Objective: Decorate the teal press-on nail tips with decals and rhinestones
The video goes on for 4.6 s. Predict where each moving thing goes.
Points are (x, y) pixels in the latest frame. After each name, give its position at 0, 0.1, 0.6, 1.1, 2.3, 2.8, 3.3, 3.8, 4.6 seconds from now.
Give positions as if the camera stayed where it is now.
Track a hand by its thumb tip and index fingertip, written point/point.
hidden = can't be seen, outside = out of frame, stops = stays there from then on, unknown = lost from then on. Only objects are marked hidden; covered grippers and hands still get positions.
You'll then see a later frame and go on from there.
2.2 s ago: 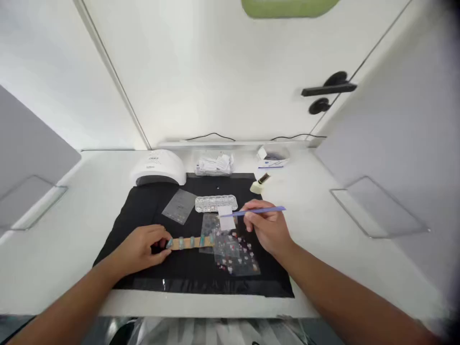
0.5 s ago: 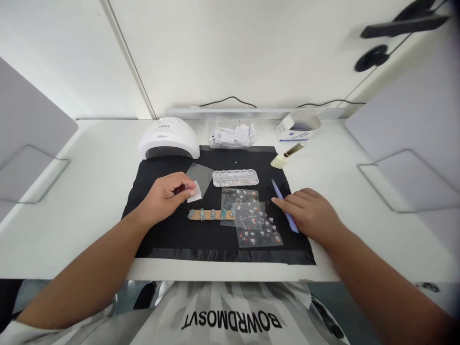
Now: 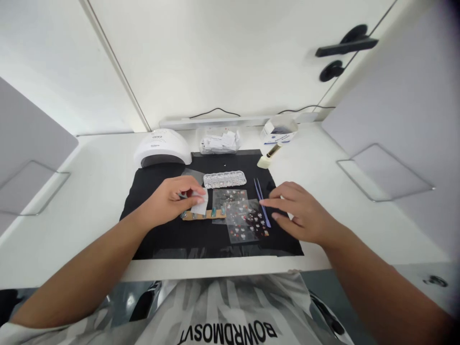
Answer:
small white wipe pad: (200, 202) (211, 207) (219, 212) stops
left hand: (204, 197)/(204, 196) (215, 202)/(216, 202) (224, 205)/(226, 210) stops
right hand: (273, 209)/(260, 204) (261, 225)/(248, 220) (235, 241)/(221, 216) (231, 239)/(220, 215) stops

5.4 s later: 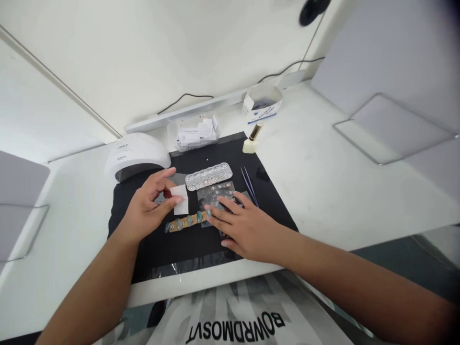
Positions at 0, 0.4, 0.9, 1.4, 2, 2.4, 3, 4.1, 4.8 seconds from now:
small white wipe pad: (180, 199) (172, 203) (160, 211) (173, 226) (176, 221) (176, 215) (198, 193) stops
holder strip with teal nail tips: (188, 221) (187, 215) (185, 211) stops
left hand: (179, 197)/(174, 171) (168, 196)/(167, 197) (154, 211)/(156, 213) (166, 221)/(161, 234) (178, 222)/(181, 214) (174, 210)/(176, 213) (199, 188)/(197, 193) (201, 190)/(202, 193) (202, 190)/(201, 194)
right hand: (221, 240)/(207, 217) (215, 228)/(201, 203) (204, 206)/(205, 205) (178, 218)/(186, 223) (185, 217)/(188, 224) (197, 212)/(191, 211) (212, 207)/(213, 204) (205, 198)/(211, 202) (206, 196)/(212, 202)

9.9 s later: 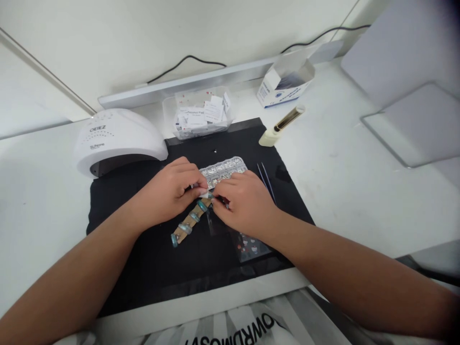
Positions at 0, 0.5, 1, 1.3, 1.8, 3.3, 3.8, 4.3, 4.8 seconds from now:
small white wipe pad: (205, 194) (209, 201) (209, 200) (208, 199) (206, 194) (215, 193) (212, 193) (211, 196) (210, 198)
left hand: (206, 187)/(205, 192) (209, 194)/(209, 197) (206, 194)/(207, 199) (206, 193)/(204, 198) (201, 189)/(202, 194) (217, 191)/(210, 188) (205, 190)/(208, 192) stops
right hand: (214, 198)/(220, 203) (212, 197)/(221, 204) (213, 198)/(220, 204) (213, 197)/(217, 202) (214, 198)/(219, 203) (215, 196)/(215, 195) (219, 189)/(218, 193) (215, 192)/(213, 197) (213, 194)/(214, 201)

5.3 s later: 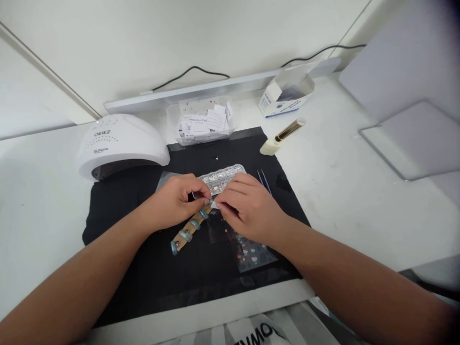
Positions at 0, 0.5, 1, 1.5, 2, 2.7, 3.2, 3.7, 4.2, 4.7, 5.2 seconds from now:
small white wipe pad: (215, 204) (215, 206) (213, 205) (209, 208) (205, 210) (203, 214) (201, 209) (202, 212) (204, 213) (201, 212) (186, 196)
holder strip with teal nail tips: (194, 223) (194, 224) (193, 224) (190, 233) (190, 233) (192, 224) stops
left hand: (206, 198)/(209, 202) (206, 198)/(209, 202) (206, 197)/(211, 202) (204, 211)/(211, 204) (197, 208)/(205, 208) (201, 211)/(200, 214) (198, 205)/(197, 211) (200, 210)/(199, 214) (200, 210)/(199, 215) (199, 207)/(197, 213) (179, 193)/(180, 197)
right hand: (219, 201)/(219, 208) (219, 204)/(221, 211) (219, 203)/(222, 211) (214, 203)/(222, 209) (224, 245)/(219, 235) (214, 252)/(200, 220) (205, 252)/(197, 214) (206, 252)/(198, 214) (206, 251)/(198, 212) (206, 251)/(197, 213) (208, 256)/(194, 214)

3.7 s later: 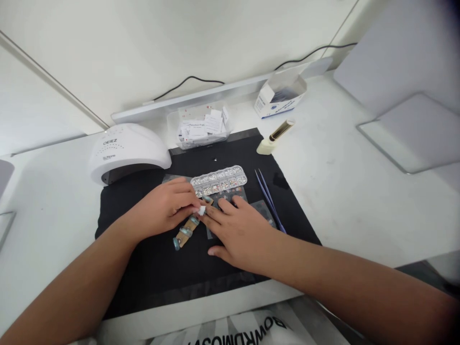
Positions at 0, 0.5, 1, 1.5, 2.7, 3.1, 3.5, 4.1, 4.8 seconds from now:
small white wipe pad: (202, 210) (204, 211) (201, 210) (185, 195) (195, 220) (196, 223) (197, 224) (179, 229) (189, 234)
left hand: (199, 208)/(199, 212) (200, 208)/(199, 213) (199, 206)/(197, 212) (179, 193)/(180, 196) (190, 217)/(195, 220) (190, 219)/(195, 222) (191, 219)/(195, 222) (169, 228)/(174, 229) (184, 232)/(190, 233)
right hand: (207, 249)/(199, 213) (207, 247)/(199, 211) (207, 248)/(198, 212) (209, 252)/(195, 213) (206, 260)/(192, 223) (207, 260)/(193, 221) (207, 259)/(192, 221) (213, 269)/(201, 230) (200, 270)/(186, 233)

